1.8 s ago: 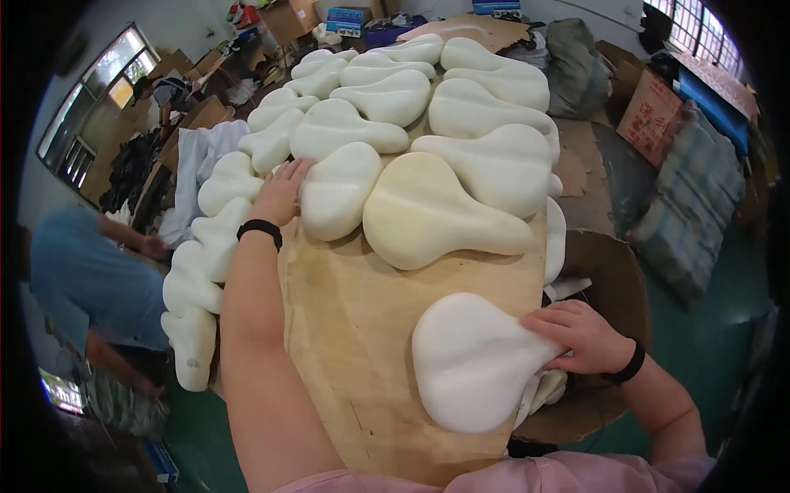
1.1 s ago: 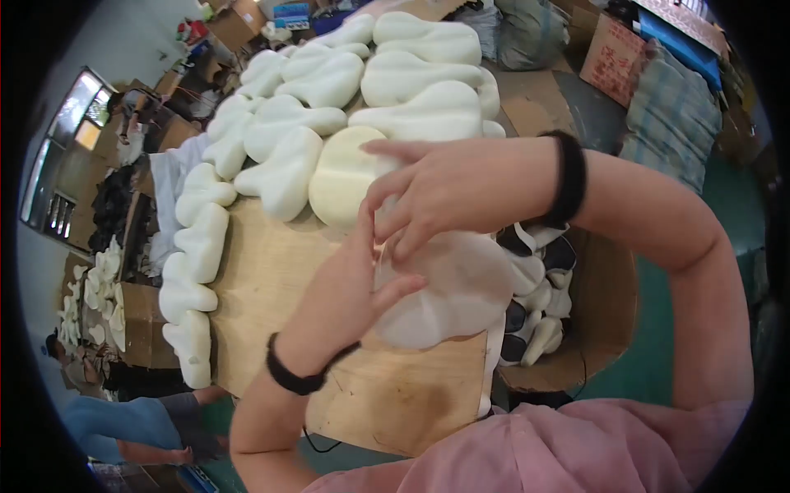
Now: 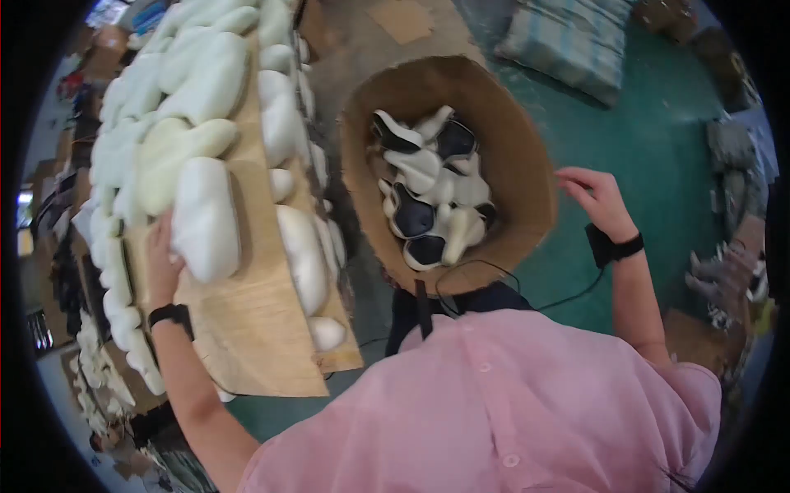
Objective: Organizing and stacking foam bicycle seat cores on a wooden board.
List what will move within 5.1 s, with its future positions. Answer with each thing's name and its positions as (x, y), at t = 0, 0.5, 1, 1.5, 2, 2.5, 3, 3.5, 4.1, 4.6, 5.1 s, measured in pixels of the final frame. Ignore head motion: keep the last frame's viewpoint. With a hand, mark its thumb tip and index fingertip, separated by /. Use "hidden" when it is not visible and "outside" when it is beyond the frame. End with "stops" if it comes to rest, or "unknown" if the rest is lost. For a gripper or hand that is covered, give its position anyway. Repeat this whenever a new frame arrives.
white foam bicycle seat core with black base: (411, 213) (411, 213) (416, 212) (420, 212) (415, 211) outside (217, 408) (245, 399) (236, 393) (265, 364) (267, 368)
yellowish foam bicycle seat core: (460, 233) (460, 233) (469, 229) (467, 230) (492, 158) (224, 351) (185, 308) (190, 301) (190, 301) (186, 302) (197, 291)
left hand: (181, 255)/(170, 211) (408, 342)/(397, 313) (400, 206)/(393, 212) (417, 203)/(420, 208) (441, 237)/(413, 217) (249, 474)/(213, 483) (252, 418)/(218, 404) (287, 398)/(248, 376) (186, 385)/(198, 376) (224, 367)/(188, 365) (237, 376)/(225, 354)
right hand: (570, 185)/(562, 174) (563, 155)/(570, 161) (451, 245)/(457, 247) (451, 246)/(467, 249) (519, 193)/(502, 174) (335, 309)/(255, 277) (241, 303)/(203, 290) (277, 285)/(241, 277) (481, 186)/(470, 177) (236, 304)/(204, 295) (244, 274)/(228, 277)

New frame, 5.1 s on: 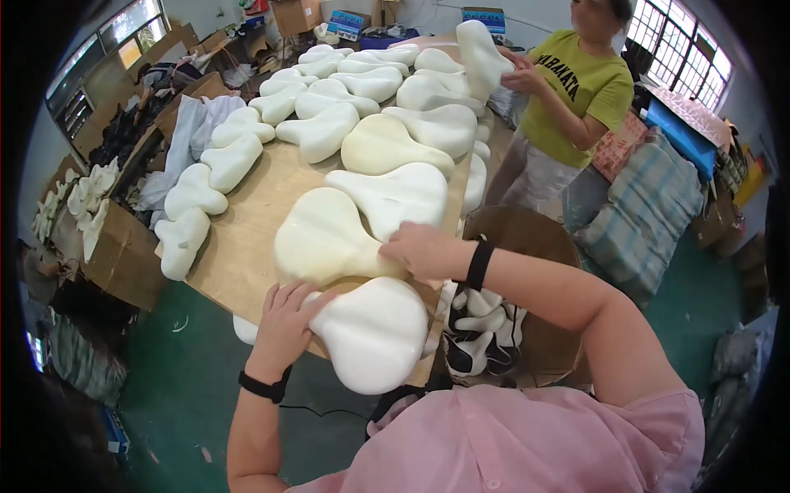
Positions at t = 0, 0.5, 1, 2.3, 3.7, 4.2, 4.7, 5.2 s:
white foam bicycle seat core: (397, 197) (403, 226) (432, 232) hidden (432, 205) stops
yellowish foam bicycle seat core: (327, 239) (335, 243) (368, 253) hidden (360, 265) stops
white foam bicycle seat core with black base: hidden hidden hidden (462, 362) (445, 445) (258, 425) (185, 418) (193, 306)
white foam bicycle seat core with black base: hidden hidden hidden (497, 326) (609, 247) (247, 231) (299, 216) (269, 224)
left hand: (310, 324)/(331, 295) (299, 272)/(281, 226) (312, 274)/(306, 237) (437, 341)/(436, 350) (458, 472)/(409, 428) (259, 434)/(241, 389) (194, 438)/(170, 407) (240, 321)/(246, 286)
right hand: (403, 256)/(385, 248) (380, 213)/(366, 181) (398, 219)/(378, 192) (463, 327)/(464, 323) (646, 238)/(640, 217) (214, 224)/(219, 158) (268, 237)/(262, 206) (258, 214)/(238, 176)

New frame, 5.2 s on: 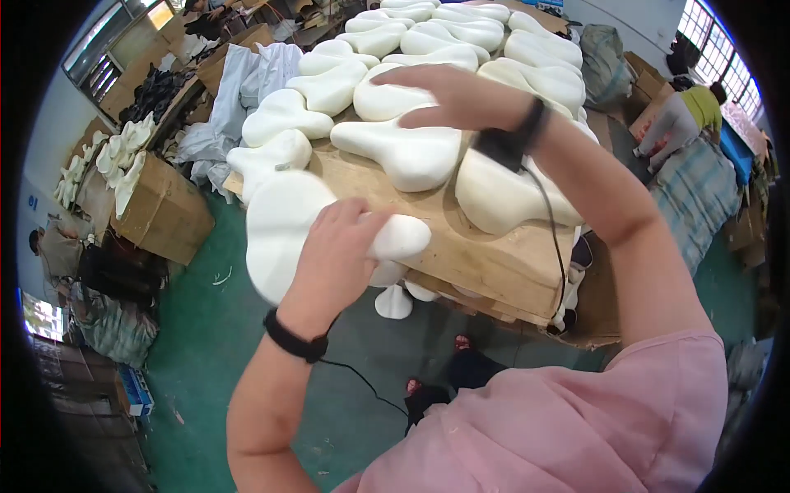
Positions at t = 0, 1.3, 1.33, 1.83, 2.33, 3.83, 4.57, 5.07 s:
white foam bicycle seat core with black base: (393, 302) (393, 282) (394, 274) (353, 375) (527, 296) (519, 265) (519, 265) hidden
white foam bicycle seat core with black base: (309, 234) hidden hidden hidden (350, 205) (350, 205) (350, 205) hidden
plywood board: hidden hidden hidden hidden (694, 174) (694, 174) (513, 7) (467, 144)
left hand: (365, 254)/(385, 210) outside (429, 489)/(426, 487) (333, 449)/(327, 445) (333, 401)/(335, 392) (323, 204)/(344, 179) (278, 44)/(323, 34) (238, 142)/(255, 138)
right hand: (409, 128)/(383, 86) (384, 272)/(399, 267) (382, 262)/(397, 256) (366, 381)/(361, 353) (511, 303)/(505, 254) (729, 176)/(717, 167) (730, 108)/(690, 74) (636, 286)/(619, 265)

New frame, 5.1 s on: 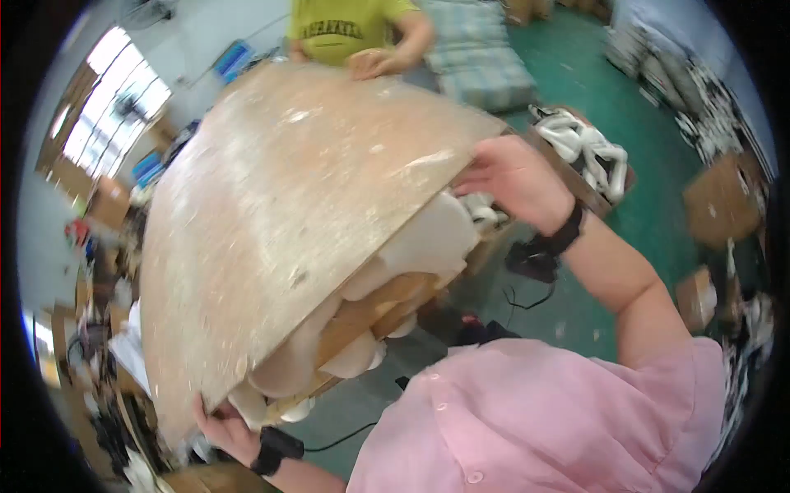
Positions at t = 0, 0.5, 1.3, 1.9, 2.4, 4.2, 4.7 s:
large brown cardboard box: (469, 163) (469, 163) (527, 144) (627, 237) (724, 219) outside (452, 392)
plywood board: (296, 222) (320, 192) stops
left hand: (195, 394)/(200, 379) (274, 436)/(296, 440) (554, 215)/(542, 192) (679, 258)/(664, 257) (753, 308)/(745, 292) (83, 291)/(85, 241) (78, 304)/(73, 260)
right hand: (472, 144)/(449, 152) (532, 232)/(522, 216) (570, 201)/(571, 201) (620, 290)/(620, 290) (684, 283)/(669, 273) unknown

